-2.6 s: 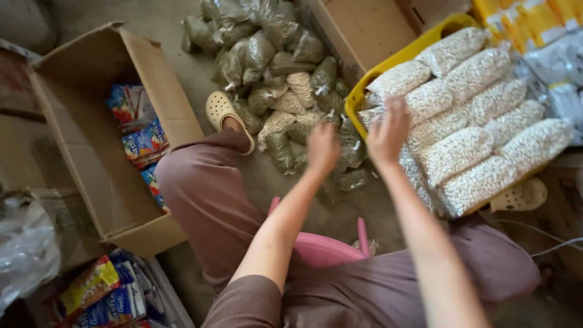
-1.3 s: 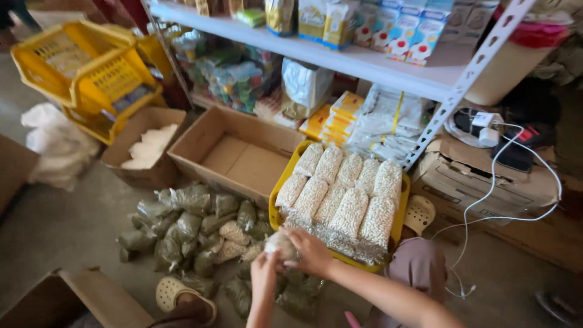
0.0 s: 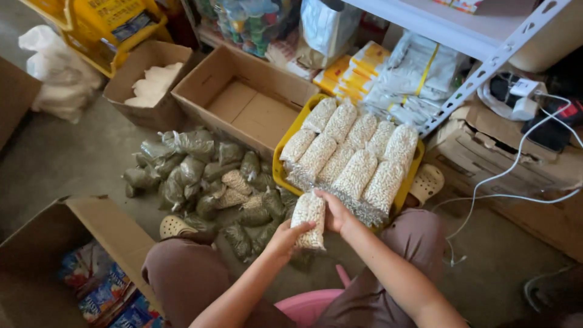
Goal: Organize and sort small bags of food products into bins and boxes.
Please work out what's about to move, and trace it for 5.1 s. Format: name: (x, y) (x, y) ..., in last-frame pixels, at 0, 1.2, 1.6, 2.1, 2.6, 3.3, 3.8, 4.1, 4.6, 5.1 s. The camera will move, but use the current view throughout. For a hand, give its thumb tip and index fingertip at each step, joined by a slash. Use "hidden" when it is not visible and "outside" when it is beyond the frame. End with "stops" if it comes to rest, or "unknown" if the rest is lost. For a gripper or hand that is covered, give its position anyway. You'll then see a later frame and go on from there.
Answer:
clear bag of white beans: (309, 220) (313, 211) (307, 213) (303, 201) (307, 195) (311, 195) (313, 203) (312, 204) (316, 202) (320, 205)
left hand: (311, 224)/(313, 221) (313, 222)/(314, 215) (310, 225)/(306, 209) (305, 214)/(304, 204) (305, 214)/(302, 195) (311, 210)/(292, 182) (312, 210)/(312, 205) (312, 215)/(313, 203) (312, 216)/(312, 205) (317, 215)/(316, 206)
right hand: (315, 191)/(303, 199) (317, 184)/(310, 187) (315, 189)/(307, 188) (322, 183)/(315, 182) (322, 178)/(305, 187) (324, 177)/(312, 176) (327, 178)/(317, 176) (321, 179)/(315, 176) (325, 175)/(319, 177) (329, 178)/(322, 182)

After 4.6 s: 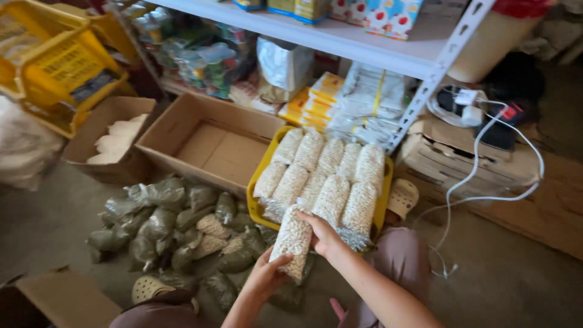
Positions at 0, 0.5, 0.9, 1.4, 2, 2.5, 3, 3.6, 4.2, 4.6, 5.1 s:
clear bag of white beans: (292, 241) (298, 243) (300, 231) (333, 186) (350, 167) (347, 165) (344, 162) stops
left hand: (289, 256)/(290, 244) (295, 255)/(294, 244) (294, 245)/(295, 235) (324, 198)/(325, 196) (345, 180)/(334, 172) (343, 184)/(336, 168) (356, 199)/(345, 178) (256, 233)/(243, 225) (230, 250)/(218, 251) (236, 246)/(228, 251) (242, 238)/(238, 236)
right hand: (300, 212)/(294, 214) (304, 213)/(298, 218) (307, 206)/(301, 209) (341, 164)/(336, 164) (360, 156)/(371, 143) (350, 170)/(353, 152) (346, 170)/(353, 152) (270, 207)/(272, 190) (255, 272)/(255, 262) (258, 268)/(259, 263) (266, 248)/(263, 230)

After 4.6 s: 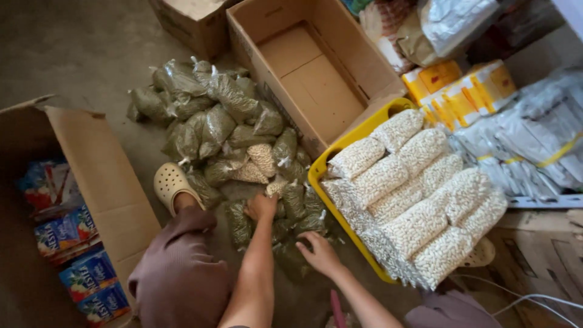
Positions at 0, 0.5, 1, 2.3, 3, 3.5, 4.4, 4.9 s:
clear bag of white beans: (276, 189) (292, 203) (351, 278) (364, 258) (366, 252) (368, 248) (356, 241) (390, 261)
left hand: (276, 195)/(264, 195) (294, 200)/(290, 195) (362, 244)/(367, 217) (371, 275)/(366, 246) (362, 255)/(356, 249) (364, 252)/(360, 249) (356, 251)/(360, 227) (360, 290)/(407, 281)
right hand: (298, 243)/(299, 237) (322, 236)/(329, 216) (349, 281)/(342, 247) (383, 224)/(368, 216) (374, 233)/(367, 223) (373, 229)/(370, 217) (384, 217)/(368, 214) (395, 223)/(385, 220)

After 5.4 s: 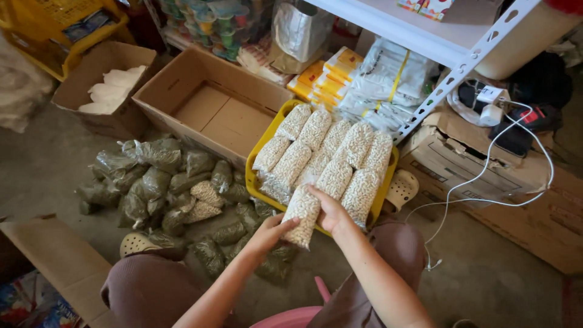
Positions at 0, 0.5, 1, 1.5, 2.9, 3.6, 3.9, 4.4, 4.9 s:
clear bag of white beans: (302, 216) (296, 191) (306, 165) (311, 163) (307, 149) stops
clear bag of white beans: (207, 193) (207, 193) (207, 193) (207, 193) (207, 193) (206, 196) (235, 196) (297, 176) (278, 181)
left hand: (296, 220)/(300, 219) (286, 202)/(284, 196) (295, 182)/(288, 177) (299, 178)/(293, 171) (225, 190)/(218, 186) (212, 194)/(210, 204) (239, 198)/(236, 207) (289, 168)/(295, 166) (265, 194)/(259, 185)
right hand: (309, 187)/(300, 188) (307, 178)/(306, 172) (315, 155)/(318, 143) (319, 156)/(324, 141) (278, 180)/(276, 158) (269, 204)/(263, 186) (270, 200)/(265, 181) (307, 159)/(295, 160) (293, 179)/(282, 175)

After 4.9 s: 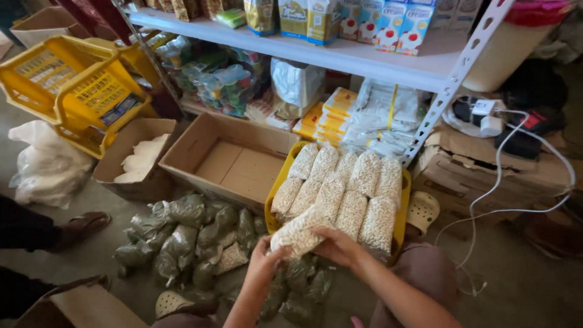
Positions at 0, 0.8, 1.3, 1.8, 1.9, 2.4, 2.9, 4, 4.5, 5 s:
clear bag of white beans: (300, 233) (308, 269) (312, 253) (307, 250) (305, 252) (311, 252) (312, 237) (309, 244) (306, 244) (314, 245)
left hand: (288, 248)/(281, 238) (298, 242)/(288, 227) (310, 258)/(309, 252) (309, 259)/(310, 250) (310, 262)/(307, 247) (307, 280)/(313, 261) (311, 256)/(299, 238) (305, 252)/(308, 245) (300, 251)/(304, 241) (306, 256)/(309, 250)
right hand: (315, 229)/(304, 225) (303, 268)/(300, 258) (317, 222)/(307, 222) (311, 228)/(303, 229) (310, 229)/(303, 232) (308, 243)/(302, 250) (319, 221)/(310, 223) (318, 216)/(310, 222) (320, 218)/(312, 220) (323, 217)/(316, 218)

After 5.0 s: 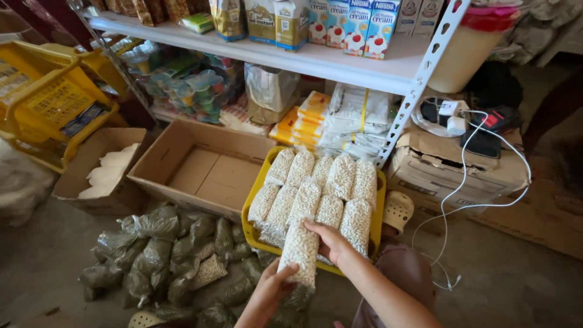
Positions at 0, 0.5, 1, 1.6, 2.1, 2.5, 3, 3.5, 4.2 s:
clear bag of white beans: (300, 252) (298, 252) (317, 218) (316, 192) (318, 182) (314, 183) stops
left hand: (292, 265)/(295, 258) (296, 259)/(299, 257) (307, 236)/(312, 238) (314, 206)/(303, 209) (313, 195)/(302, 190) (310, 195)/(307, 188) (309, 197)/(303, 185) (313, 202)/(310, 188) (310, 204)/(299, 194)
right hand: (306, 223)/(299, 225) (302, 230)/(299, 225) (322, 194)/(320, 195) (322, 177)/(326, 176) (327, 167)/(332, 160) (326, 176)/(327, 171) (318, 181)/(322, 169) (316, 185)/(311, 171) (308, 189)/(314, 169)

